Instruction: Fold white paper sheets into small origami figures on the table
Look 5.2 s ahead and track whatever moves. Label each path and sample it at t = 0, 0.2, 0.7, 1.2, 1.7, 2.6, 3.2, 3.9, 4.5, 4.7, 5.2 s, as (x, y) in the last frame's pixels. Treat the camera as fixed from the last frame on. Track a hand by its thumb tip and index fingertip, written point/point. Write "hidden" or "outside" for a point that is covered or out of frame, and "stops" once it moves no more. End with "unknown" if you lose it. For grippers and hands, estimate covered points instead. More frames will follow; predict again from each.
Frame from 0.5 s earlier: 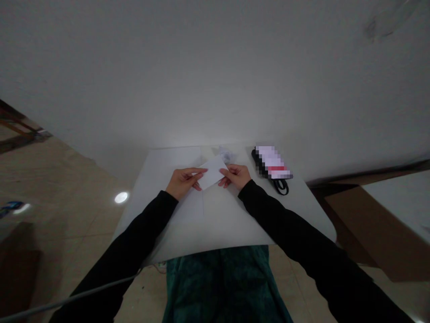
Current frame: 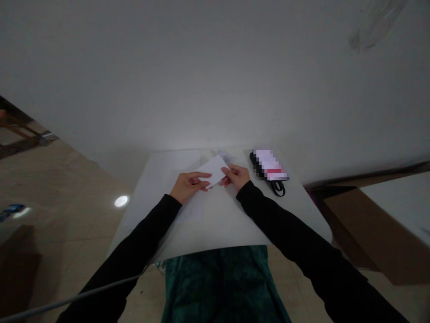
folded white paper sheet: (214, 170) (214, 171) (212, 173) (210, 180) (216, 181) (216, 187) (218, 189) stops
left hand: (211, 184)/(211, 176) (210, 186)/(211, 176) (202, 177)/(203, 174) (203, 177)/(202, 175) (210, 186)/(214, 177) (215, 211)/(223, 204) (212, 201)/(223, 198) (213, 202)/(226, 196) (218, 199)/(225, 197) (223, 197)/(226, 197) (224, 198)/(226, 198)
right hand: (221, 169)/(222, 171) (222, 168)/(222, 171) (221, 169)/(221, 173) (232, 180)/(217, 169) (228, 191)/(223, 194) (230, 185)/(233, 191) (228, 187)/(232, 192) stops

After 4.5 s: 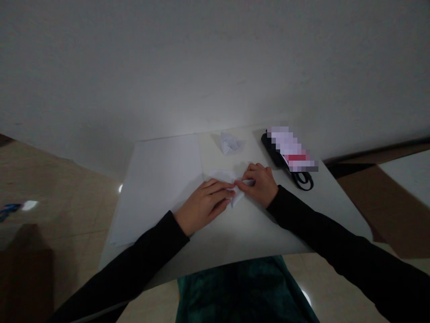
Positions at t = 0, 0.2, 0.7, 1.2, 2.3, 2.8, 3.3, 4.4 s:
left hand: (228, 202)/(237, 198) (234, 199)/(237, 198) (235, 200)/(237, 199) (236, 205)/(239, 199) (224, 206)/(238, 199) (225, 207)/(237, 199) (230, 213)/(240, 199) (218, 208)/(231, 206)
right hand: (236, 182)/(242, 187) (236, 182)/(243, 187) (236, 183)/(242, 185) (238, 181)/(243, 185) (247, 216)/(234, 204) (261, 206)/(248, 196) (255, 212)/(242, 203) (253, 198)/(239, 191)

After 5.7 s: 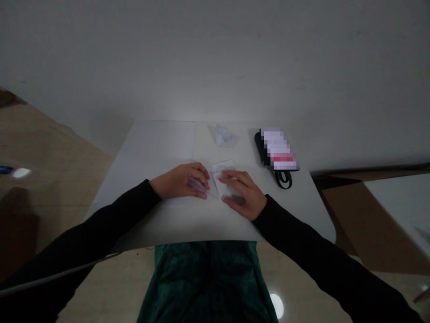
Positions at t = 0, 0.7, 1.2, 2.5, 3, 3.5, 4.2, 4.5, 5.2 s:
folded white paper sheet: (213, 180) (218, 182) (220, 180) stops
left hand: (208, 197)/(208, 191) (206, 210)/(218, 198) (208, 214)/(221, 200) (202, 213)/(224, 197) (210, 201)/(226, 198) (210, 196)/(225, 197) stops
right hand: (225, 199)/(219, 181) (227, 197)/(231, 194) (227, 187)/(233, 184) (226, 181)/(235, 174) (226, 182)/(234, 178) (226, 179)/(235, 176) (224, 211)/(223, 197) (225, 212)/(221, 197) (239, 200)/(231, 193)

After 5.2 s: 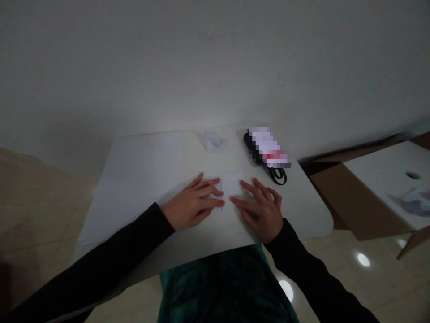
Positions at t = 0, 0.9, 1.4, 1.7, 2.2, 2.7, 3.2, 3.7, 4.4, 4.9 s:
left hand: (210, 207)/(225, 207) (210, 208)/(226, 207) (211, 216)/(228, 208) (187, 206)/(218, 200) (211, 202)/(214, 203) (218, 191)/(209, 194) (218, 190)/(210, 193) (218, 190)/(209, 191) (218, 190)/(210, 190) (214, 189)/(210, 182)
right hand: (241, 206)/(232, 200) (235, 221)/(224, 210) (238, 212)/(227, 202) (239, 206)/(227, 200) (238, 207)/(227, 200) (236, 213)/(225, 203) (237, 212)/(225, 203) (236, 215)/(222, 199) (234, 212)/(220, 197) (232, 209)/(219, 198)

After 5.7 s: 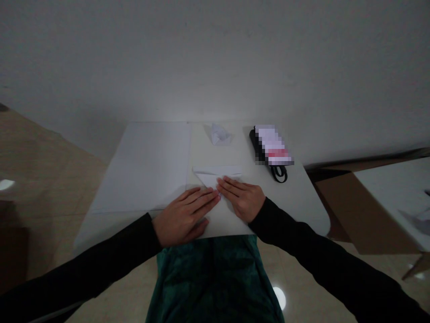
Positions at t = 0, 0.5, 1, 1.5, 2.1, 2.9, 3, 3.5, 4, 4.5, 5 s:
left hand: (206, 221)/(222, 201) (211, 179)/(206, 178) (211, 178)/(205, 179) (212, 178)/(206, 178) (209, 191)/(213, 188) (206, 218)/(223, 202) (208, 218)/(224, 201) (214, 212)/(217, 195) (202, 193)/(202, 180) (212, 198)/(217, 191) (222, 190)/(215, 162)
right hand: (231, 196)/(217, 188) (231, 197)/(216, 188) (230, 199)/(216, 189) (229, 199)/(215, 190) (229, 199)/(215, 188) (229, 199)/(215, 188) (228, 199)/(214, 188) (228, 198)/(214, 187) (229, 196)/(214, 187) (230, 197)/(214, 187) (220, 185)/(223, 164)

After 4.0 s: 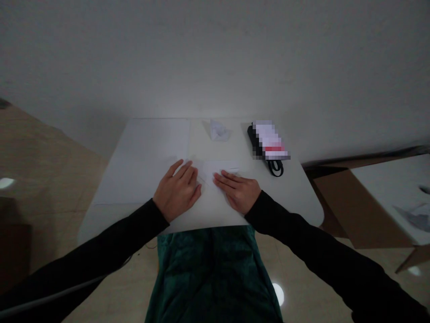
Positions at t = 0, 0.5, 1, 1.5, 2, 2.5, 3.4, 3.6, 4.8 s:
folded white paper sheet: (212, 176) (215, 176) (218, 169) (216, 168) (215, 174) (217, 174) (220, 180) (221, 182) (214, 155)
left hand: (201, 187)/(201, 174) (210, 191)/(216, 185) (220, 184)/(214, 157) (218, 183)/(214, 156) (215, 181)/(214, 173) (211, 183)/(221, 174) (208, 195)/(224, 175) (204, 188)/(224, 176) (201, 161)/(195, 142)
right hand: (227, 190)/(212, 181) (228, 191)/(213, 181) (218, 180)/(221, 159) (216, 178)/(217, 158) (221, 169)/(219, 171) (230, 185)/(219, 178) (235, 190)/(232, 179) (228, 207)/(230, 186) (238, 158)/(249, 137)

